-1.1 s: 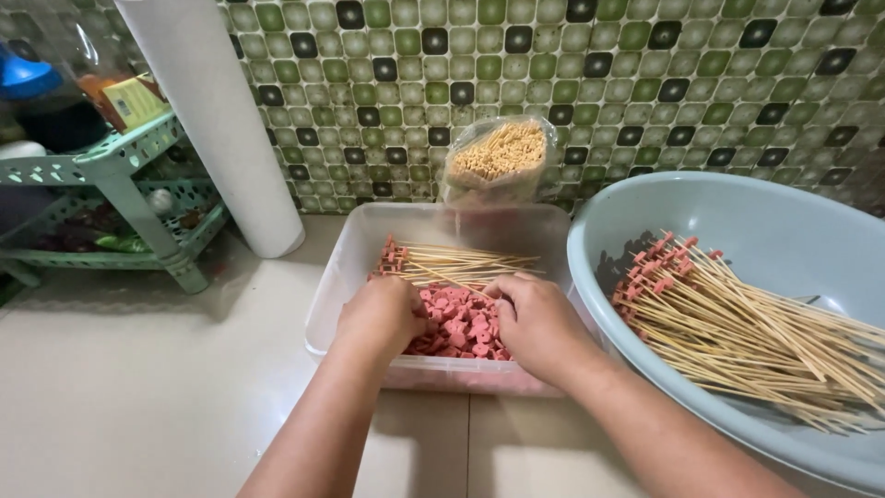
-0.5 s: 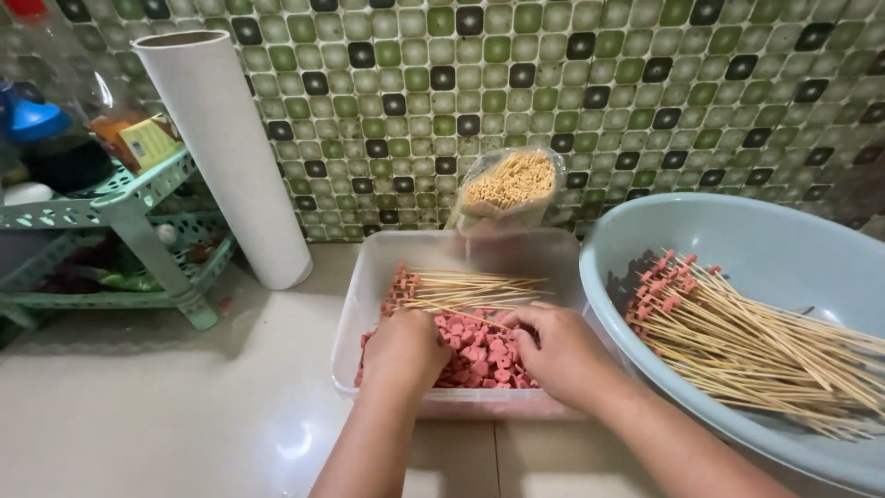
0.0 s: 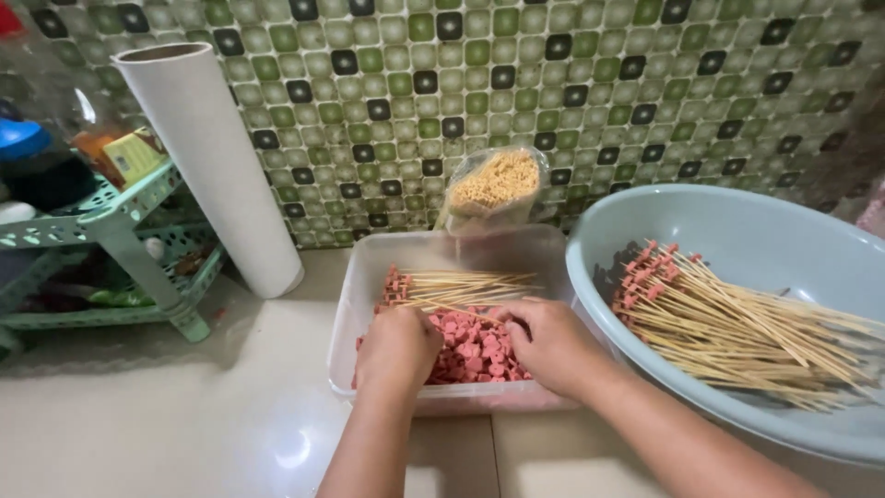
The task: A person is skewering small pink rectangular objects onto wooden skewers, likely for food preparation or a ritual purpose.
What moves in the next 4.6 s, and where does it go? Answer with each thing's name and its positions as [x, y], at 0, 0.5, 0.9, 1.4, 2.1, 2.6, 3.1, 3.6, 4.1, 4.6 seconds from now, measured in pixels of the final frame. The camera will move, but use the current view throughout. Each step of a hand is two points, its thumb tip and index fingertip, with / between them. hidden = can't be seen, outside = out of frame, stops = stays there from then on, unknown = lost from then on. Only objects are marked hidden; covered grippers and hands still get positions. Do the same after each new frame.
left hand: [425, 337]/[430, 346] [421, 326]/[422, 326] [415, 318]/[418, 320] [410, 319]/[414, 325] [404, 319]/[407, 323] [408, 318]/[408, 319] [406, 311]/[405, 315] [409, 309]/[406, 312] [422, 330]/[425, 339] [426, 338]/[429, 345]
right hand: [510, 322]/[493, 320] [513, 325]/[492, 324] [513, 335]/[494, 332] [513, 329]/[492, 328] [513, 331]/[493, 331] [513, 332]/[492, 331] [512, 329]/[489, 327] [521, 324]/[489, 316] [508, 306]/[491, 313] [494, 237]/[487, 236]

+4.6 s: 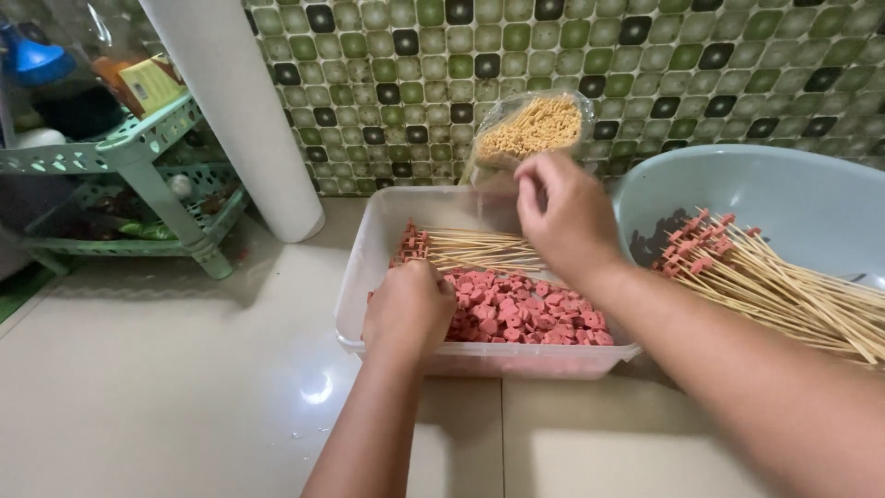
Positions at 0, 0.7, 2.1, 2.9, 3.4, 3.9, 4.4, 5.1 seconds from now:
wooden skewer: hidden hidden [458, 264] [477, 269] [478, 269] [480, 272] [475, 273] [459, 272]
left hand: [441, 294]/[443, 302] [437, 296]/[441, 303] [444, 226]/[477, 243] [484, 344]/[485, 322] [471, 326]/[481, 320] [481, 314]/[483, 301] [470, 312]/[476, 299] [400, 262]/[394, 248]
right hand: [522, 191]/[514, 190] [517, 132]/[516, 135] [521, 316]/[508, 296] [538, 299]/[526, 302] [536, 298]/[523, 300] [536, 300]/[520, 302] [536, 298]/[519, 299] [528, 297]/[500, 282]

